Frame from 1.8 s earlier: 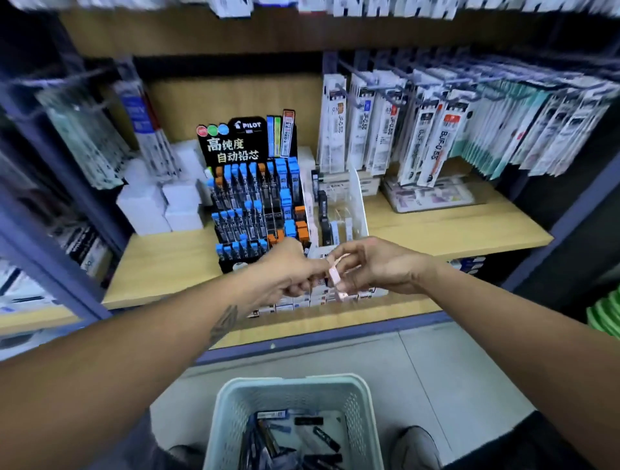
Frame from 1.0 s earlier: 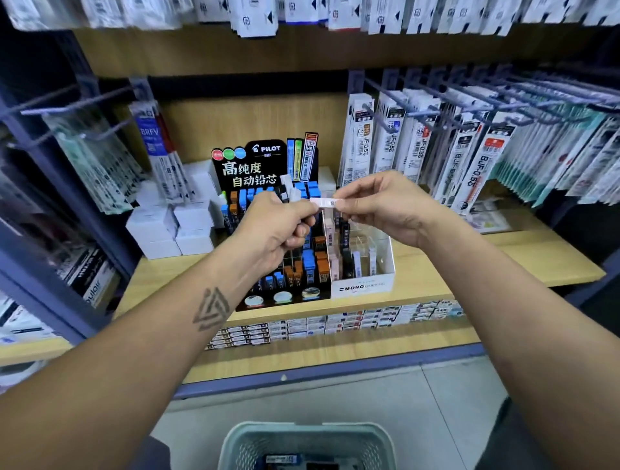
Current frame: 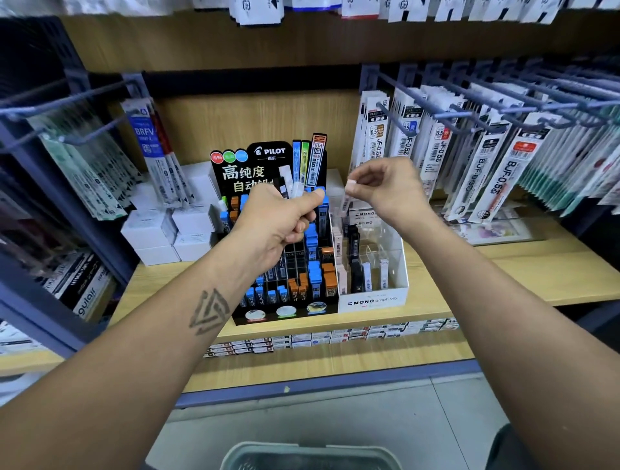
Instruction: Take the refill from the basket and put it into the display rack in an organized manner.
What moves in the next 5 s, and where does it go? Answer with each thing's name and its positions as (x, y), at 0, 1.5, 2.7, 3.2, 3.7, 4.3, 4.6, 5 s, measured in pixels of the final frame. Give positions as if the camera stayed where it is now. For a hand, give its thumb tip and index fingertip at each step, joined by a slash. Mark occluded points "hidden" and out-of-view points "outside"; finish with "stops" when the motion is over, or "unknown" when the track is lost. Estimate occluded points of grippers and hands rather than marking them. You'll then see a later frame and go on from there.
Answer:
white lead refill case: (296, 191) (339, 216) (390, 233) (391, 270) (382, 277) stops
white lead refill case: (286, 180) (309, 204) (346, 195) (355, 208) (357, 213) (370, 242) (378, 240) (393, 216)
black lead refill case: hidden (296, 205) (329, 204) (334, 214) (336, 218) (346, 243) (333, 229) (334, 218)
left hand: (320, 196)/(308, 213) (330, 227)/(337, 235) (353, 209)/(355, 229) (360, 221)/(358, 241) (363, 226)/(357, 243) (371, 263)/(369, 269) (359, 244)/(361, 255) (359, 225)/(365, 240)
right hand: (345, 188)/(348, 181) (351, 215)/(345, 204) (393, 220)/(397, 210) (392, 257)/(392, 249) (385, 270)/(380, 263) (366, 236)/(360, 220) (381, 242)/(374, 223) (393, 203)/(395, 193)

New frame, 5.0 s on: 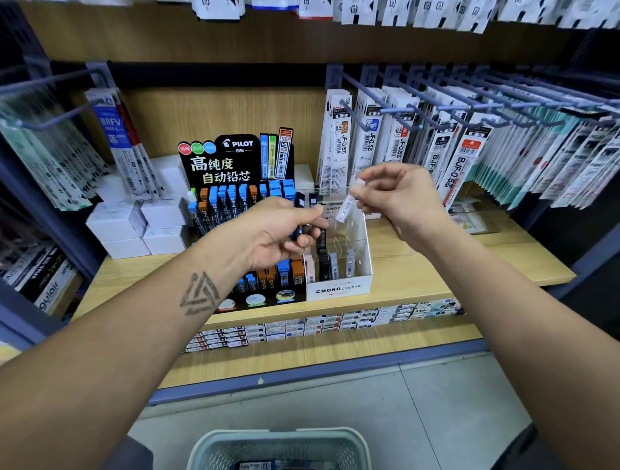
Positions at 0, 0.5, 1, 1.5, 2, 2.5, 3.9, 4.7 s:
white lead refill case: (349, 203) (345, 229) (341, 230) (340, 234) stops
black lead refill case: (299, 208) (298, 219) (297, 218) (295, 219) (297, 220) (321, 222) (328, 191) (316, 197)
blue-capped lead refill tube: hidden (290, 226) (290, 231) (287, 232) (288, 236) hidden (278, 191) (279, 193)
left hand: (322, 214)/(329, 229) (316, 215)/(324, 220) (309, 216)/(320, 226) (306, 215)/(318, 227) (313, 220)/(320, 233) (319, 243)/(325, 249) (278, 200)/(284, 199) (276, 204)/(284, 202)
right hand: (355, 194)/(357, 185) (346, 221)/(345, 214) (352, 221)/(351, 213) (335, 219)/(342, 212) (338, 222)/(352, 208) (320, 209)/(320, 207) (336, 178)/(335, 173) (320, 181)/(316, 177)

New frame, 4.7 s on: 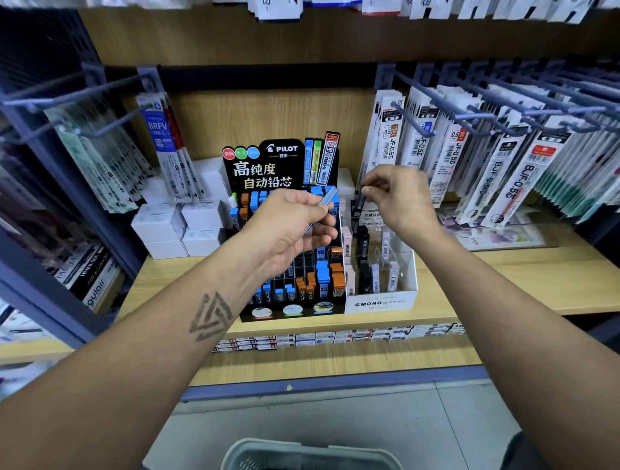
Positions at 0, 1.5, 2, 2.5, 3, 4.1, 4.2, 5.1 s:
blue-capped lead refill tube: (325, 202) (342, 212) (336, 228) (278, 261) (272, 282) (274, 276) stops
left hand: (322, 214)/(329, 212) (335, 235)/(342, 222) (331, 226)/(330, 221) (239, 219)/(241, 213) (221, 226)/(227, 221) (202, 289)/(213, 299) (200, 279)/(212, 289) (210, 277)/(222, 285)
right hand: (365, 189)/(361, 183) (358, 203)/(354, 197) (330, 240)/(332, 235) (278, 246)/(273, 237) (269, 273)/(271, 274) (277, 270)/(273, 269) (274, 270)/(270, 270) (281, 271)/(270, 274)

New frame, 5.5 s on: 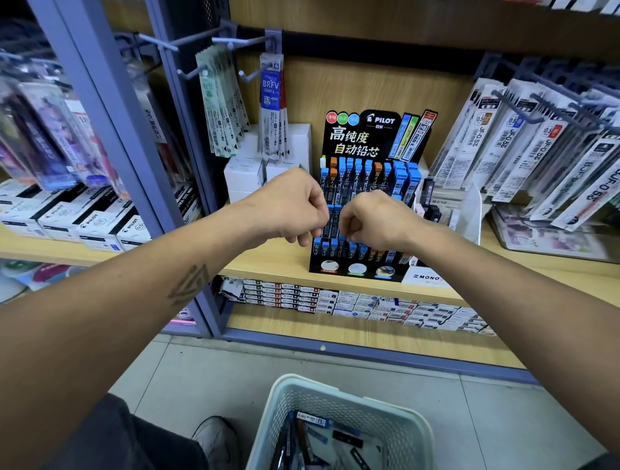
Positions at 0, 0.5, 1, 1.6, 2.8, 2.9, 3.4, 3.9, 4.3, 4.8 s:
blue-capped lead refill tube: (343, 235) (352, 225) hidden hidden hidden hidden hidden hidden hidden hidden
bunch of lead refill tubes: hidden hidden hidden hidden hidden hidden (324, 463) (331, 468) (329, 457) outside
left hand: (314, 217)/(320, 226) (315, 228)/(323, 238) (316, 441)/(316, 441) outside/(328, 450) outside/(321, 439) outside/(324, 436) (344, 458)/(344, 457) (352, 443)/(355, 458) (351, 420)/(352, 451) (357, 456)/(352, 459)
right hand: (354, 236)/(343, 237) (367, 219)/(351, 222) (372, 466)/(371, 467) outside/(346, 454) outside/(359, 446) outside/(359, 442) (350, 468)/(348, 440) (349, 461)/(337, 423) (337, 448)/(338, 421) (353, 445)/(349, 433)

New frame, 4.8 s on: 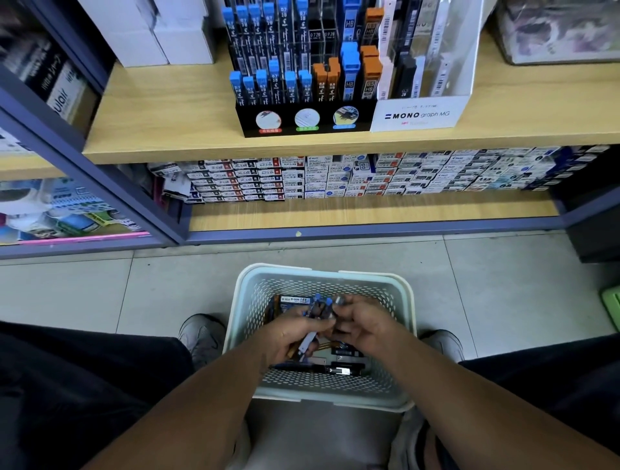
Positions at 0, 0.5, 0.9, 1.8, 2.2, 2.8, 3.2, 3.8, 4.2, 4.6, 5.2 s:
dark lead refill case: hidden (346, 329) (337, 237) outside outside hidden hidden hidden hidden hidden hidden
blue-capped lead refill tube: (326, 310) (337, 305) (334, 193) outside outside outside outside outside outside (242, 39) hidden
blue-capped lead refill tube: (314, 306) (325, 298) (314, 181) outside outside outside outside outside outside outside outside
pale blue lead refill case: (307, 342) (303, 331) (287, 230) outside outside outside outside outside outside outside outside
bunch of lead refill tubes: (301, 349) (287, 340) (271, 240) outside outside (280, 21) (268, 23) outside outside outside (159, 15)
left hand: (338, 323)/(334, 325) (337, 321)/(331, 324) (334, 215)/(327, 216) outside outside outside outside outside outside outside outside
right hand: (335, 314)/(330, 304) (337, 321)/(336, 322) (356, 231)/(356, 223) outside outside outside outside outside outside (238, 35)/(235, 30) outside

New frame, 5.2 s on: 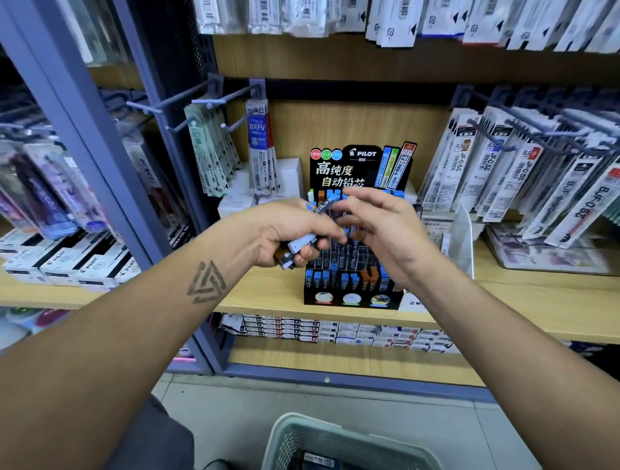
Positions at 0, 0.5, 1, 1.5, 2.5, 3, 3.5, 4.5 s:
blue-capped lead refill tube: (325, 204) (381, 219) (350, 201) (339, 217) hidden hidden hidden hidden
pale blue lead refill case: (301, 242) (312, 241) (297, 223) (287, 212) (326, 216) (390, 206) (464, 207) (450, 244)
bunch of lead refill tubes: (285, 257) (296, 254) (285, 236) (277, 227) (309, 244) (330, 238) (388, 244) (403, 245)
left hand: (346, 240)/(344, 244) (358, 241)/(358, 243) (333, 207)/(326, 208) (320, 197)/(311, 194) (339, 179)/(336, 205) (380, 212)/(379, 219) (430, 219)/(425, 222) (439, 218)/(435, 223)
right hand: (349, 208)/(341, 197) (397, 217)/(394, 200) (371, 190)/(370, 178) (343, 207)/(337, 201) (328, 217)/(330, 202) (403, 216)/(397, 198) (478, 204)/(479, 194) (456, 230)/(451, 222)

